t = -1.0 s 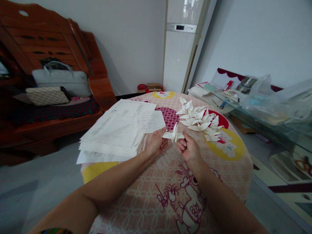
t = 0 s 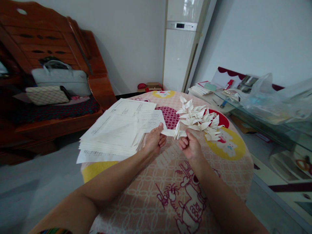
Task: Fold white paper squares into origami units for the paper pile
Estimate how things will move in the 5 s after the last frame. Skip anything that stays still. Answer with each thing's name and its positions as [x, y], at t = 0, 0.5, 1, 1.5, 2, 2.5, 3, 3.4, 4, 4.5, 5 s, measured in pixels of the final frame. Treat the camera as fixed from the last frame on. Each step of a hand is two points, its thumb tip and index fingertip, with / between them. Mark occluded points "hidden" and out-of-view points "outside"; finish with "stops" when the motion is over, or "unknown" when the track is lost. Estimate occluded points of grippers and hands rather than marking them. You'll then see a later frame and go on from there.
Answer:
left hand: [164, 123]/[161, 133] [165, 123]/[166, 135] [170, 130]/[168, 135] [169, 127]/[168, 124] [175, 135]/[174, 132] [173, 133]/[173, 134] [170, 131]/[170, 132] [170, 131]/[170, 132] [174, 136]/[174, 135] [174, 139]/[178, 136] [174, 140]/[180, 136]
right hand: [185, 128]/[189, 139] [185, 129]/[187, 139] [181, 131]/[184, 138] [181, 131]/[184, 138] [180, 131]/[181, 140] [179, 131]/[180, 140] [180, 131]/[180, 136] [174, 138]/[175, 133] [177, 137]/[174, 136] [178, 136]/[174, 138] [179, 135]/[175, 138]

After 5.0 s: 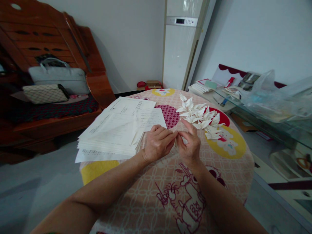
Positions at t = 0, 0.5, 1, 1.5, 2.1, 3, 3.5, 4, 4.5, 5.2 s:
white origami paper crane: [177, 135] [179, 136] [176, 132] [176, 132] [173, 125] [175, 131] [174, 131] [174, 133] [173, 136] [174, 137]
left hand: [174, 138]/[180, 134] [175, 139]/[181, 134] [165, 123]/[167, 119] [174, 134]/[175, 130] [167, 130]/[166, 121] [171, 135]/[171, 130] [171, 134]/[171, 130] [171, 134]/[171, 131] [170, 130]/[169, 131] [172, 137]/[175, 135]
right hand: [179, 134]/[175, 136] [180, 134]/[177, 136] [182, 131]/[178, 129] [182, 131]/[178, 128] [182, 128]/[182, 134] [181, 130]/[181, 130] [179, 131]/[176, 131] [177, 134]/[173, 132] [174, 135]/[172, 137] [175, 136]/[171, 136]

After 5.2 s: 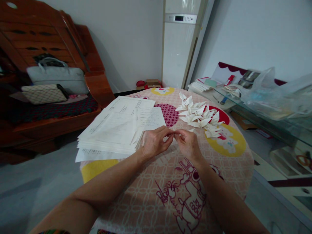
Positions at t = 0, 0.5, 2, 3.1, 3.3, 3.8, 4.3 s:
white origami paper crane: [174, 135] [175, 134] [175, 134] [174, 127] [174, 127] [175, 131] [172, 129]
left hand: [172, 135]/[174, 134] [173, 137]/[175, 135] [173, 139]/[176, 137] [170, 129]/[165, 136] [171, 130]/[165, 137] [173, 131]/[169, 138] [170, 129]/[167, 135]
right hand: [175, 135]/[171, 135] [175, 134]/[171, 136] [176, 135]/[171, 137] [184, 124]/[182, 130] [180, 127]/[181, 134] [180, 129]/[181, 136] [183, 126]/[182, 132]

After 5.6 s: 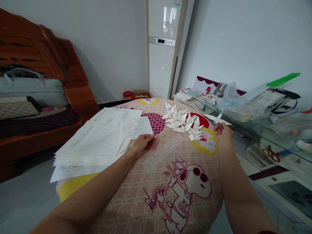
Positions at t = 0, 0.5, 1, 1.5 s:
left hand: [156, 135]/[155, 141] [157, 137]/[155, 143] [157, 138]/[156, 143] [158, 146]/[158, 149]

